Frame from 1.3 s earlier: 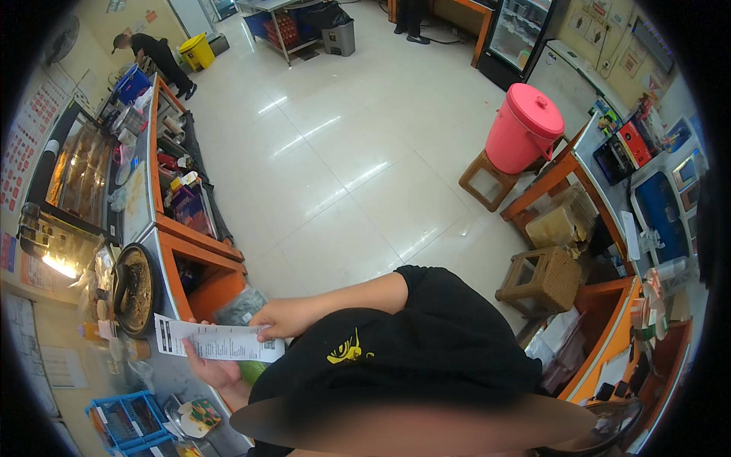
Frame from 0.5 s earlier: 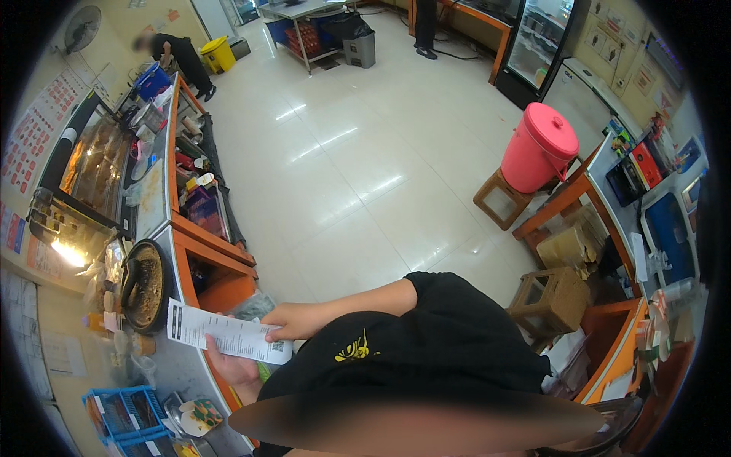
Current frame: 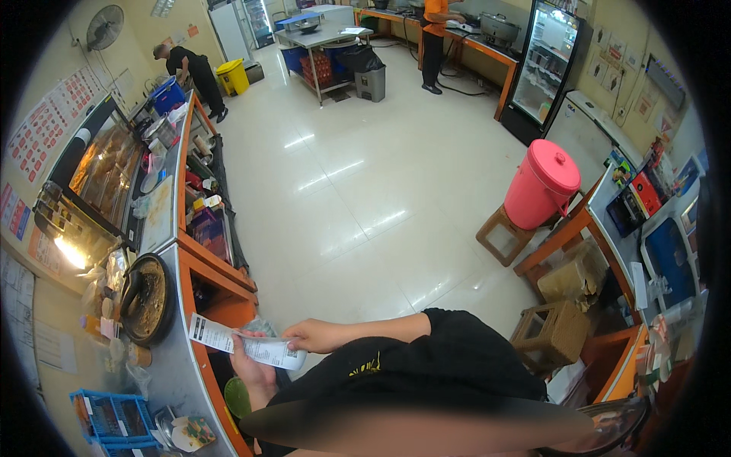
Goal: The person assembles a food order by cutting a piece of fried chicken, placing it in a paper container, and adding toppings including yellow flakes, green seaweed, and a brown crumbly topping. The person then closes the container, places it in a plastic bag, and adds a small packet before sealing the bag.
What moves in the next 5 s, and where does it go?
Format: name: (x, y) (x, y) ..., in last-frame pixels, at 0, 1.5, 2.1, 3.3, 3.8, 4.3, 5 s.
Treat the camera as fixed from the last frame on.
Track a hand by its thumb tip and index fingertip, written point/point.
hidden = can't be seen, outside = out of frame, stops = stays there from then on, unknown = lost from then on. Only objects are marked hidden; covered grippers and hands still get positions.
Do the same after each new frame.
white paper order receipt: (247, 345) outside (235, 453) outside outside outside outside
red scoop with metal handle: hidden outside outside outside outside (179, 447) (194, 421)
left hand: (231, 335)/(239, 330) outside outside outside (239, 455)/outside (221, 430)/(207, 455) (221, 431)/(203, 454)
right hand: (288, 349)/(285, 347) outside (235, 449)/(233, 446) (183, 416)/(180, 411) (172, 451)/(164, 453) (166, 435)/(171, 437) (183, 404)/(183, 410)

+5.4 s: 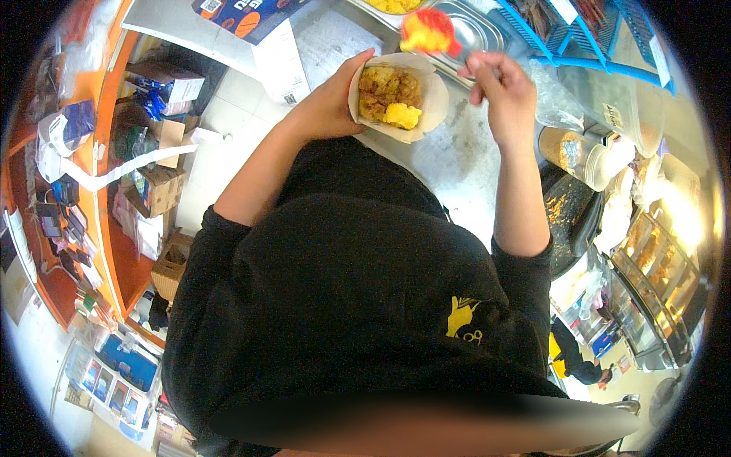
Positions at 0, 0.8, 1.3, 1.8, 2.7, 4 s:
red scoop with metal handle: (432, 33) (430, 56) outside stops
large clear tub of seaweed flakes: hidden hidden hidden hidden (372, 127) (308, 228)
left hand: (373, 124)/(373, 51) (367, 117)/(365, 44) (366, 112)/(352, 40) (325, 168)/(322, 165) (369, 101)/(367, 98) (248, 214)/(247, 218)
right hand: (470, 63)/(467, 60) (460, 84)/(459, 80) (505, 74)/(504, 62) (395, 252)/(379, 255) (361, 259)/(353, 260) (427, 199)/(432, 189)

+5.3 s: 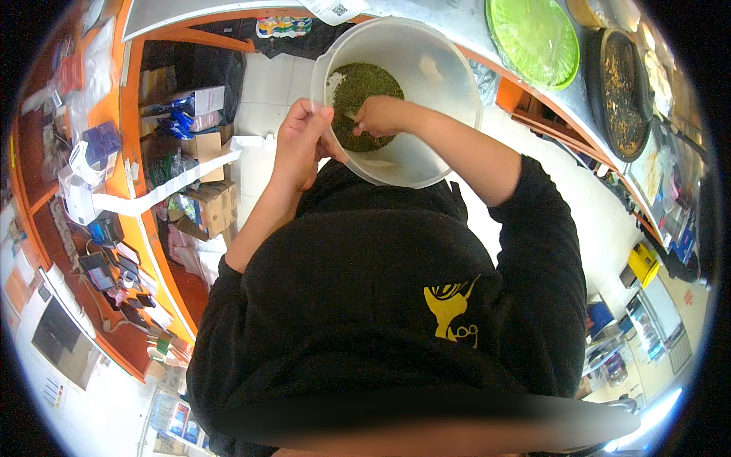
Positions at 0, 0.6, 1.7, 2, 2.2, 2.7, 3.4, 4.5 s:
large clear tub of seaweed flakes: (396, 103) (428, 83) (416, 79) (407, 81) (405, 86) (412, 107) (387, 120) hidden
large green plastic lid: (533, 38) (533, 38) (533, 38) (534, 31) (530, 35) (432, 110) (395, 105) hidden
small dark spoon: (353, 117) (434, 19) (415, 26) (408, 79) (389, 77) hidden hidden hidden
left hand: (322, 110)/(323, 113) (356, 89)/(356, 97) (343, 85)/(341, 95) (336, 85)/(336, 92) (343, 87)/(341, 93) (370, 101)/(353, 98) (345, 93)/(335, 90) (334, 168)/(321, 154)
right hand: (363, 132)/(360, 135) (462, 44)/(445, 45) (457, 34)/(450, 38) (518, 66)/(518, 41) (518, 81)/(521, 57) (439, 178)/(443, 154) (437, 121)/(432, 121) (410, 116)/(409, 116)

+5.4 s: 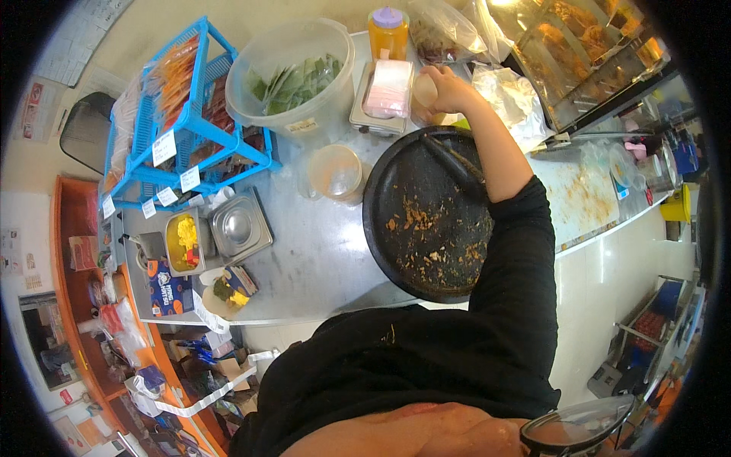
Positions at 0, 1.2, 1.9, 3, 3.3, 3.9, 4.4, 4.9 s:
clear jar of brown crumbly topping: hidden (427, 34) (336, 276) (291, 289) (289, 288) (228, 316) (216, 314) (221, 312)
small pale green jar lid: hidden (468, 16) (417, 244) (437, 232) stops
lime green plastic tongs: (461, 122) (461, 122) (461, 122) (495, 62) (475, 115) (192, 329) (192, 319) (200, 310)
left hand: (315, 340)/(305, 336) (305, 311)/(308, 303) (303, 264)/(331, 264) (262, 283)/(283, 269) (245, 285)/(272, 270) (195, 312)/(221, 301) (187, 311)/(211, 303) (190, 308)/(210, 300)
right hand: (434, 110)/(425, 72) (449, 45)/outside (435, 271)/(385, 240) (495, 83)/(499, 71) (467, 100)/(467, 72) (217, 319)/(208, 310) (215, 311)/(212, 301) (219, 303)/(221, 291)

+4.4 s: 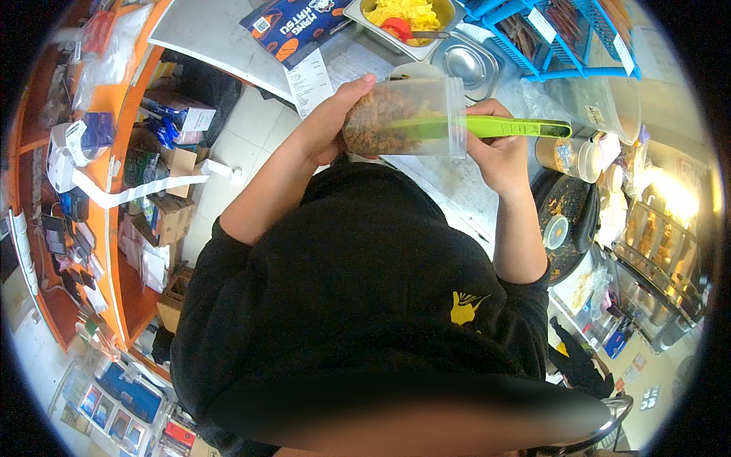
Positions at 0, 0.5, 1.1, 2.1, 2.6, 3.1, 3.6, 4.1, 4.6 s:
clear jar of brown crumbly topping: (404, 118) (415, 124) (418, 124) (388, 128) (333, 109) (330, 112) (328, 114) (355, 118) (367, 123)
lime green plastic tongs: (480, 126) (477, 122) (496, 134) (503, 119) (514, 114) (494, 115) (455, 164) (482, 140) (471, 111)
left hand: (367, 74)/(390, 97) (382, 78)/(387, 91) (383, 84)/(403, 106) (352, 92)/(379, 113) (281, 93)/(319, 99) unknown
right hand: (453, 129)/(459, 115) (456, 125)/(460, 114) (468, 127)/(475, 114) (490, 112)/(482, 103) (501, 103)/(494, 99) (466, 107)/(468, 103) (428, 151)/(437, 142) (438, 136)/(445, 123) (437, 109)/(437, 98)

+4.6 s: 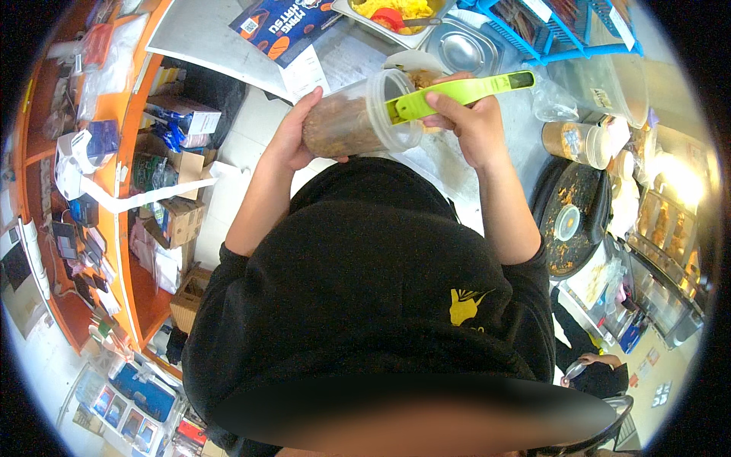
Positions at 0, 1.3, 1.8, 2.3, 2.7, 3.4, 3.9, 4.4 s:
clear jar of brown crumbly topping: (363, 115) (424, 127) (466, 156) (486, 177) (496, 178) (549, 206) (648, 193) hidden
small pale green jar lid: (567, 222) (567, 222) (567, 222) (567, 222) (567, 222) (588, 229) (664, 216) hidden
lime green plastic tongs: (460, 93) (615, 247) (649, 233) (627, 200) (640, 221) (640, 221) hidden hidden
left hand: (313, 87)/(345, 102) (388, 86)/(424, 105) (443, 118)/(460, 129) (471, 144)/(480, 151) (484, 144)/(490, 154) (528, 162)/(525, 167) (583, 319)/(611, 256) (517, 311)/(525, 299)
right hand: (431, 96)/(431, 85) (531, 201)/(543, 193) (644, 216)/(647, 217) (619, 191)/(618, 190) (592, 217)/(599, 205) (572, 241)/(592, 203) (655, 204)/(671, 204) (632, 147)/(638, 155)

